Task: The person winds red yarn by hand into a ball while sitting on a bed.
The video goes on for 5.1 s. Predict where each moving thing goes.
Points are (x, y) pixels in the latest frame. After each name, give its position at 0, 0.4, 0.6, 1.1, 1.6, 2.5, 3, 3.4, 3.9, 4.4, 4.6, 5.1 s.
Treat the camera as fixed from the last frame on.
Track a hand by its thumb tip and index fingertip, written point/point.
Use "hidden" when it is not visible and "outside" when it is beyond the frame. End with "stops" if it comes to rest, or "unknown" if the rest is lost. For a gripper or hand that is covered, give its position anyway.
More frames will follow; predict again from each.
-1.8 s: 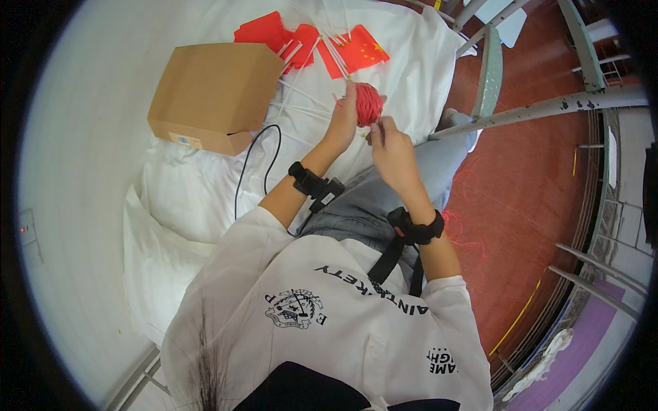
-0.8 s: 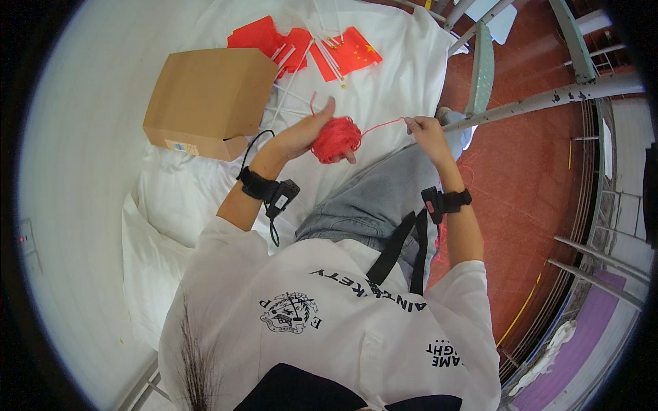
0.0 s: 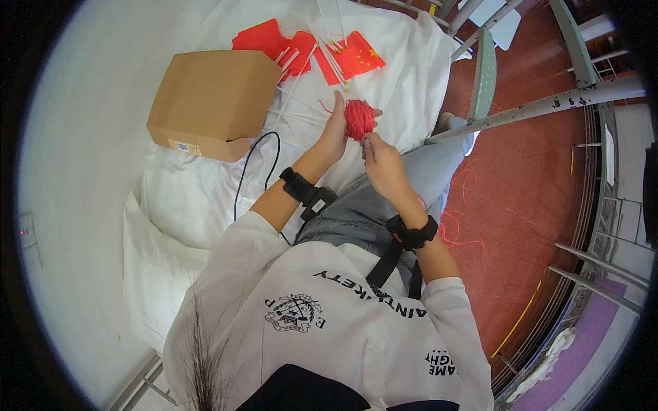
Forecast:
ball of red yarn: (359, 119) (340, 87) (340, 102) (363, 150) (361, 124) (344, 136) (351, 141) (360, 129) (337, 96) (351, 161) (359, 147) (345, 110)
left hand: (337, 90)/(371, 105) (315, 66)/(345, 65) (317, 75)/(341, 82) (369, 124)/(372, 155) (340, 97)/(369, 108) (317, 85)/(340, 110) (346, 100)/(365, 144) (356, 107)/(367, 134) (302, 75)/(344, 75) (320, 102)/(347, 141) (371, 133)/(360, 157) (355, 110)/(344, 129)
right hand: (366, 141)/(367, 142) (395, 153)/(396, 158) (414, 142)/(414, 148) (398, 120)/(396, 125) (382, 148)/(381, 149) (428, 132)/(426, 133) (396, 143)/(391, 120) (366, 142)/(367, 122) (373, 135)/(371, 141) (381, 139)/(384, 144) (379, 131)/(380, 136) (380, 143)/(381, 150)

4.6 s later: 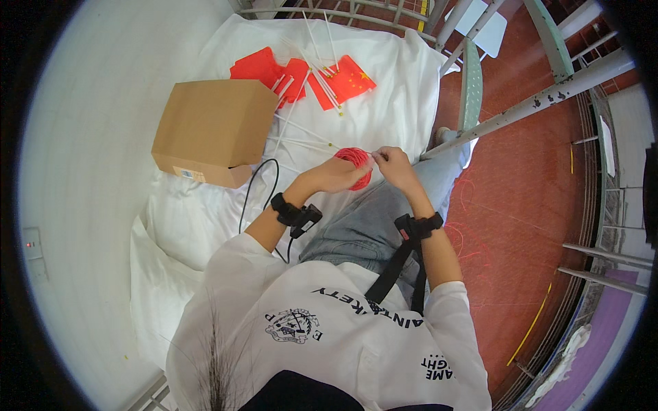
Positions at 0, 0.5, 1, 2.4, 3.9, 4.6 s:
ball of red yarn: (355, 167) (339, 133) (330, 123) (349, 168) (339, 159) (354, 172)
left hand: (365, 153)/(356, 178) (349, 132)/(340, 152) (289, 102)/(339, 103) (345, 134)/(357, 174) (342, 149)/(329, 167) (353, 173)/(342, 178)
right hand: (373, 151)/(375, 156) (374, 162)/(375, 169) (344, 157)/(342, 165) (386, 142)/(383, 152) (377, 145)/(372, 155) (410, 133)/(404, 139)

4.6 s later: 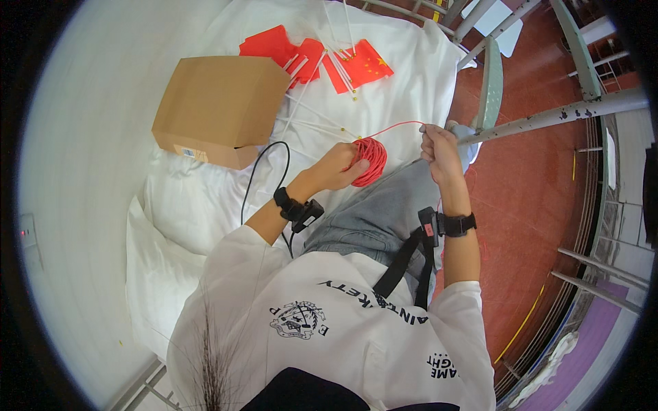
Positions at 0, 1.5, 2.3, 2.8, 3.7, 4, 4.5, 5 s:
ball of red yarn: (368, 161) (364, 142) (378, 99) (331, 90) (355, 135) (364, 118) (361, 96) (379, 160)
left hand: (368, 162)/(355, 166) (355, 100)/(372, 127) (362, 77)/(387, 90) (307, 65)/(326, 64) (355, 114)/(350, 141) (351, 95)/(367, 120) (328, 72)/(359, 70) (393, 125)/(383, 167)
right hand: (427, 125)/(421, 131) (432, 138)/(430, 143) (384, 133)/(385, 128) (401, 149)/(402, 155) (374, 126)/(375, 127) (376, 129)/(373, 133) (397, 150)/(396, 156) (410, 141)/(406, 156)

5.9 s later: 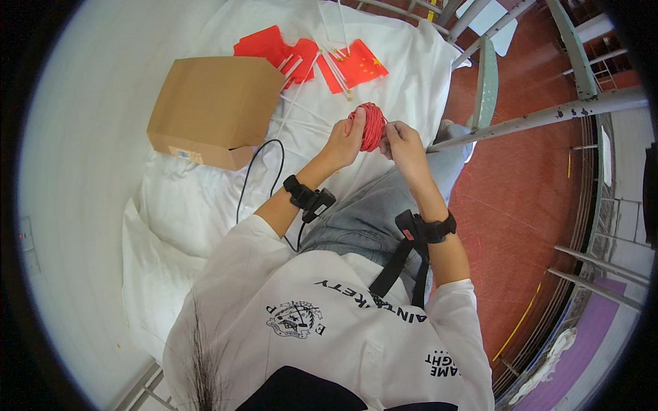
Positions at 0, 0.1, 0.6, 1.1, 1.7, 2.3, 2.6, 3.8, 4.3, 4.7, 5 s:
ball of red yarn: (369, 126) (369, 124) (370, 111) (341, 93) (383, 138) (374, 125) (364, 110) (358, 117) (339, 113) (341, 119) (336, 120)
left hand: (363, 110)/(367, 137) (364, 115)/(366, 138) (363, 103)/(381, 101) (306, 69)/(339, 69) (387, 138)/(377, 147) (383, 128)/(380, 137) (341, 87)/(376, 95) (352, 93)/(360, 98) (331, 90)/(340, 92) (336, 102)/(344, 102) (326, 102)/(336, 102)
right hand: (387, 125)/(382, 137) (387, 126)/(383, 135) (392, 144)/(389, 147) (401, 142)/(398, 143) (402, 132)/(395, 145) (395, 141)/(387, 148) (382, 145)/(377, 152) (410, 157)/(406, 156) (413, 157)/(413, 158) (393, 122)/(384, 110) (392, 127)/(378, 138)

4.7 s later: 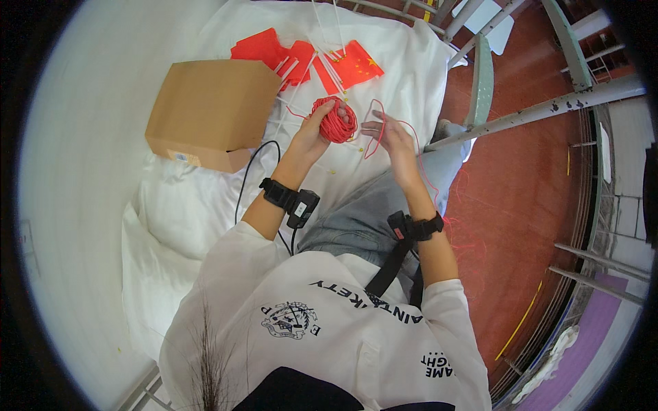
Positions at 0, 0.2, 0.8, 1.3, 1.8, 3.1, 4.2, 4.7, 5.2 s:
ball of red yarn: (335, 120) (330, 120) (344, 134) (338, 135) (332, 131) (350, 131) (361, 154) (360, 130) (352, 104)
left hand: (330, 103)/(338, 103) (320, 103)/(330, 103) (345, 125)/(354, 121) (340, 125)/(346, 126) (331, 119)/(337, 117) (346, 118)/(363, 123) (361, 179)/(362, 164) (375, 141)/(371, 144) (353, 85)/(366, 87)
right hand: (387, 122)/(378, 110) (386, 127)/(373, 138) (403, 111)/(394, 124) (388, 112)/(382, 123) (383, 125)/(385, 124) (359, 126)/(361, 128) (389, 138)/(392, 138) (382, 132)/(379, 133) (372, 138)/(368, 134)

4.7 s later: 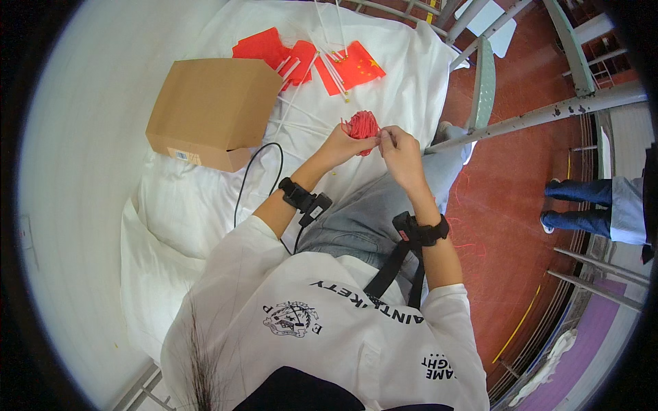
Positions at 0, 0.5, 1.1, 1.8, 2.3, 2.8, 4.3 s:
ball of red yarn: (362, 130) (355, 104) (366, 143) (352, 121) (356, 110) (359, 115) (377, 130)
left hand: (377, 141)/(373, 144) (357, 85)/(369, 87) (368, 150)/(380, 134) (366, 145)/(347, 140) (371, 107)/(375, 105) (361, 95)/(371, 103) (396, 157)/(384, 138)
right hand: (385, 132)/(381, 133) (374, 138)/(371, 134) (387, 151)/(390, 150) (388, 129)/(382, 139) (369, 139)/(365, 142) (365, 141)/(361, 142) (402, 133)/(399, 132)

